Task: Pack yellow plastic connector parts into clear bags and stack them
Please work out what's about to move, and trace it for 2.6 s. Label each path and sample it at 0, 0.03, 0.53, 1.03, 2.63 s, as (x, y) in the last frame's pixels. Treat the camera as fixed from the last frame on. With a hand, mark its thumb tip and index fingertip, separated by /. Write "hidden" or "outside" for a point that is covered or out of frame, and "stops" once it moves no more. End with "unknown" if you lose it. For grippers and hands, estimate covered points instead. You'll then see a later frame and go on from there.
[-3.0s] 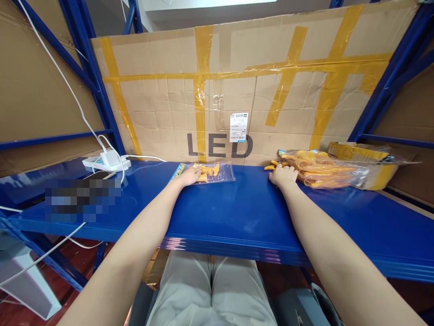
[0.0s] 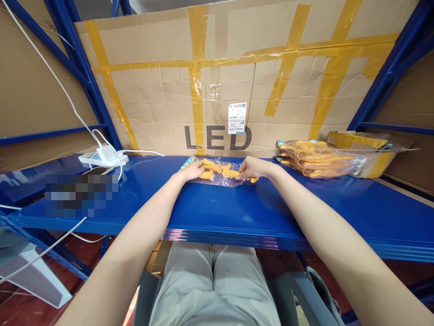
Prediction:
yellow plastic connector: (247, 177) (246, 177) (239, 175) (236, 174) hidden
right hand: (237, 180)/(242, 180) (235, 180)/(241, 180) (226, 174)/(224, 172) (225, 170)/(223, 168) (226, 173)/(220, 170)

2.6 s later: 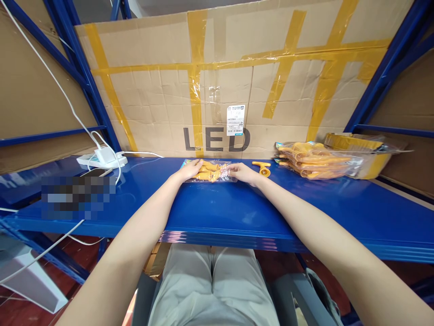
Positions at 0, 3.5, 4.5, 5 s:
left hand: (203, 160)/(203, 160) (209, 160)/(207, 159) (214, 163)/(213, 164) (203, 162)/(196, 156)

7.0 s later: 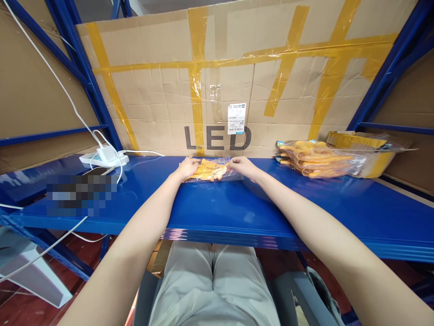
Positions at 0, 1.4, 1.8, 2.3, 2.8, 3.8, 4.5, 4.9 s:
clear bag of yellow connectors with colorful header: (210, 169) (226, 181) (223, 186) (221, 190) (221, 189) (223, 191) stops
left hand: (197, 163)/(202, 161) (207, 164)/(203, 156) (206, 163)/(203, 161) (201, 168)/(198, 165) (203, 171)/(201, 166) stops
right hand: (229, 167)/(229, 170) (234, 165)/(238, 161) (232, 165)/(235, 165) (231, 169)/(235, 167) (234, 171)/(237, 168) (236, 170)/(237, 167) stops

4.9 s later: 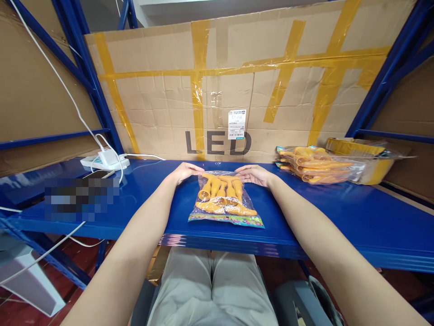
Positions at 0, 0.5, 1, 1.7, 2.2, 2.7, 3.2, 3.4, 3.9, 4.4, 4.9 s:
clear bag of yellow connectors with colorful header: (224, 197) (223, 195) (214, 196) (214, 197) (232, 162) (298, 142) (307, 147) stops
left hand: (206, 175)/(203, 170) (202, 171)/(205, 170) (198, 167)/(205, 170) (203, 163)/(211, 166) (193, 159)/(200, 157) (195, 162)/(201, 162) (195, 163)/(202, 162) (196, 164)/(202, 162) (197, 166)/(201, 163) (172, 164)/(161, 158) (144, 167)/(128, 162)
right hand: (238, 174)/(236, 171) (237, 179)/(241, 175) (224, 178)/(239, 180) (224, 179)/(222, 181) (246, 154)/(245, 154) (307, 144)/(313, 146) (310, 144)/(316, 133) (315, 151)/(335, 141) (291, 147)/(302, 124) (244, 172)/(241, 165) (244, 174)/(237, 171)

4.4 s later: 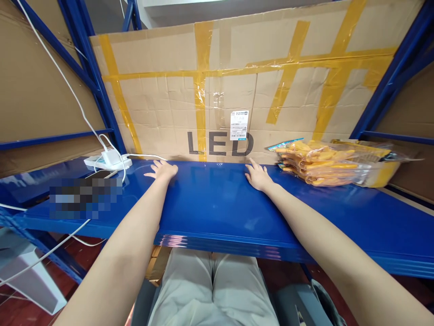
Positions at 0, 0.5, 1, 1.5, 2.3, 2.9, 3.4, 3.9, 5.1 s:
clear bag of yellow connectors with colorful header: (307, 149) (307, 149) (307, 149) (307, 149) (307, 149) (311, 150) (307, 149) (307, 151) (263, 157)
left hand: (174, 165)/(163, 158) (146, 167)/(130, 162) (148, 166)/(134, 161) (186, 172)/(184, 169) stops
right hand: (246, 174)/(243, 167) (246, 176)/(239, 172) (247, 175)/(240, 171) (247, 177)/(242, 175) (265, 157)/(261, 160) (308, 154)/(289, 151) (301, 156)/(288, 153) (297, 154)/(282, 153) (255, 161)/(249, 156)

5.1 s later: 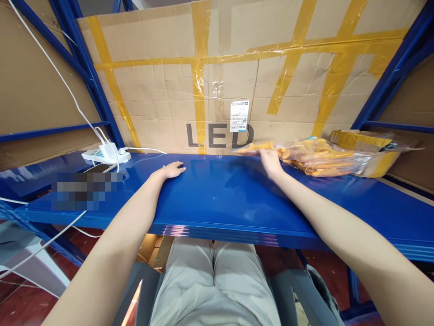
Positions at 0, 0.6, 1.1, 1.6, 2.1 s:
clear bag of yellow connectors with colorful header: (263, 149) (233, 166) stops
left hand: (187, 167)/(184, 163) (212, 173)/(215, 163) (215, 170)/(217, 161) (215, 166)/(217, 168) (216, 167)/(217, 169)
right hand: (255, 153)/(249, 148) (246, 158)/(245, 161) (240, 160)/(242, 162) (238, 161)/(241, 161) unknown

